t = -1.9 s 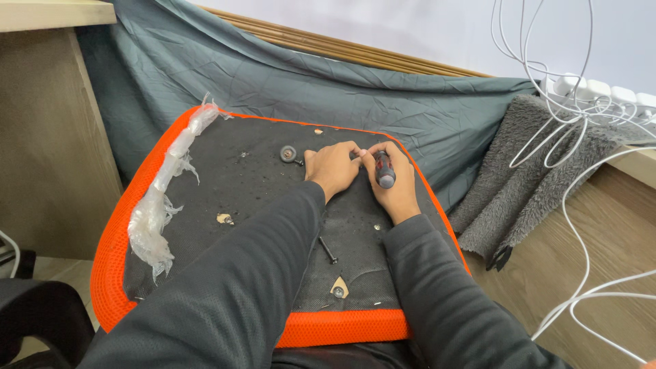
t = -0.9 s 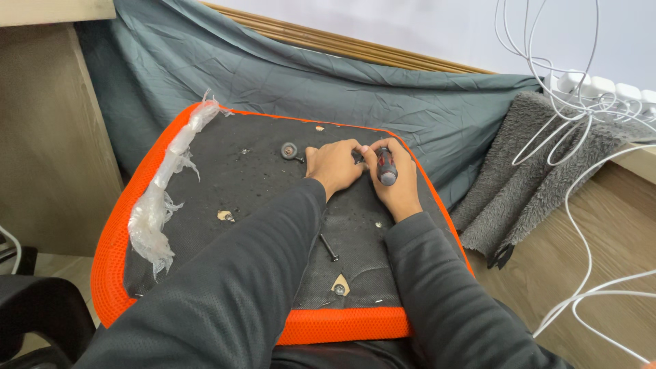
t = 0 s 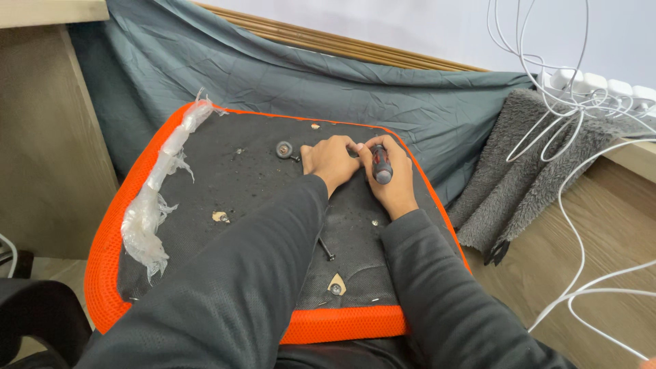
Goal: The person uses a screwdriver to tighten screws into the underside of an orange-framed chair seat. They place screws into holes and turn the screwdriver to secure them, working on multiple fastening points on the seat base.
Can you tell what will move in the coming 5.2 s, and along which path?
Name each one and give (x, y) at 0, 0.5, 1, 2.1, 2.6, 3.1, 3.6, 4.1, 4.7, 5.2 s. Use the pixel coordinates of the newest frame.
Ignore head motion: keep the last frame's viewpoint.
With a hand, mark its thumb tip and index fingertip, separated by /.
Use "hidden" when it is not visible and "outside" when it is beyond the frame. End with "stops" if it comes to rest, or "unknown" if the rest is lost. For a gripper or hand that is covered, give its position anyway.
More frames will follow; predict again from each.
red and black screwdriver: (380, 163) (381, 164) (379, 164) (389, 159) (380, 163) (392, 158) (388, 153) (393, 152) stops
black bolt: (353, 151) (354, 153) (354, 153) hidden hidden hidden hidden hidden (330, 161) (330, 161)
left hand: (362, 157)/(354, 153) (361, 160)/(356, 156) (359, 159)/(355, 158) (296, 132)/(295, 127) (316, 159)/(308, 142) (338, 164)/(323, 154) (337, 169)/(328, 158) (348, 177)/(341, 165) (321, 170)/(307, 148) (301, 153)/(302, 146)
right hand: (359, 148)/(368, 150) (360, 148)/(369, 150) (359, 148)/(368, 148) (361, 139)/(368, 147) (353, 145)/(360, 152) (363, 134)/(358, 150) (362, 126)/(351, 146) (371, 125)/(356, 145) stops

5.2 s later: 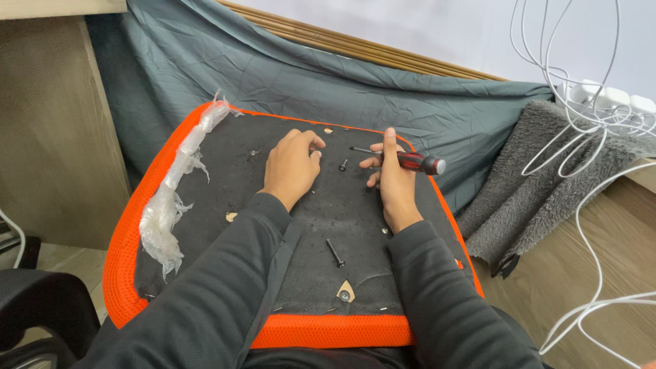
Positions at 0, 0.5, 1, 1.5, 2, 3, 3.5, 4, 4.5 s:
red and black screwdriver: (412, 161) (406, 163) (397, 166) (380, 170) (360, 174) (335, 195) stops
left hand: (317, 155)/(318, 148) (298, 153)/(313, 137) (338, 171)/(349, 156) (341, 156)/(346, 155) (357, 154)/(359, 149) (359, 151)/(357, 146) (354, 147)/(356, 149) (367, 180)/(364, 161) (356, 187)/(364, 161)
right hand: (390, 132)/(372, 150) (381, 136)/(371, 151) (369, 146)/(370, 151) (361, 156)/(370, 152) (362, 167)/(365, 154) (349, 160)/(356, 143) (356, 154)/(363, 145) (383, 162)/(389, 152) (380, 158)/(383, 153)

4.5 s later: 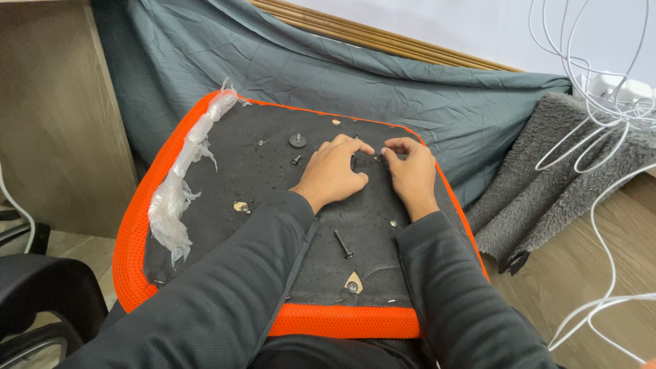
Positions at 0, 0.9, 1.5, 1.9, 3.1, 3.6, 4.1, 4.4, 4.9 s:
red and black screwdriver: (342, 186) (342, 186) (344, 177) (344, 172) (379, 94) (380, 82) (371, 80) (368, 79) (363, 80)
round grey foot pad with screw: (297, 140) (299, 141) (301, 141) (309, 134) (331, 128) (331, 129) (330, 133) (330, 135) (331, 140)
left hand: (362, 179)/(370, 153) (305, 126)/(306, 108) (302, 150)/(297, 138) (307, 135)/(300, 133) (324, 125)/(328, 122) (323, 127)/(326, 124) (328, 136)/(328, 131) (332, 139)/(327, 135) (333, 146)/(329, 139)
right hand: (386, 150)/(390, 145) (355, 151)/(353, 139) (357, 170)/(335, 167) (356, 174)/(337, 170) (358, 113)/(367, 107) (358, 100)/(367, 95) (352, 101)/(362, 96) (349, 101)/(359, 96) (347, 103)/(356, 98)

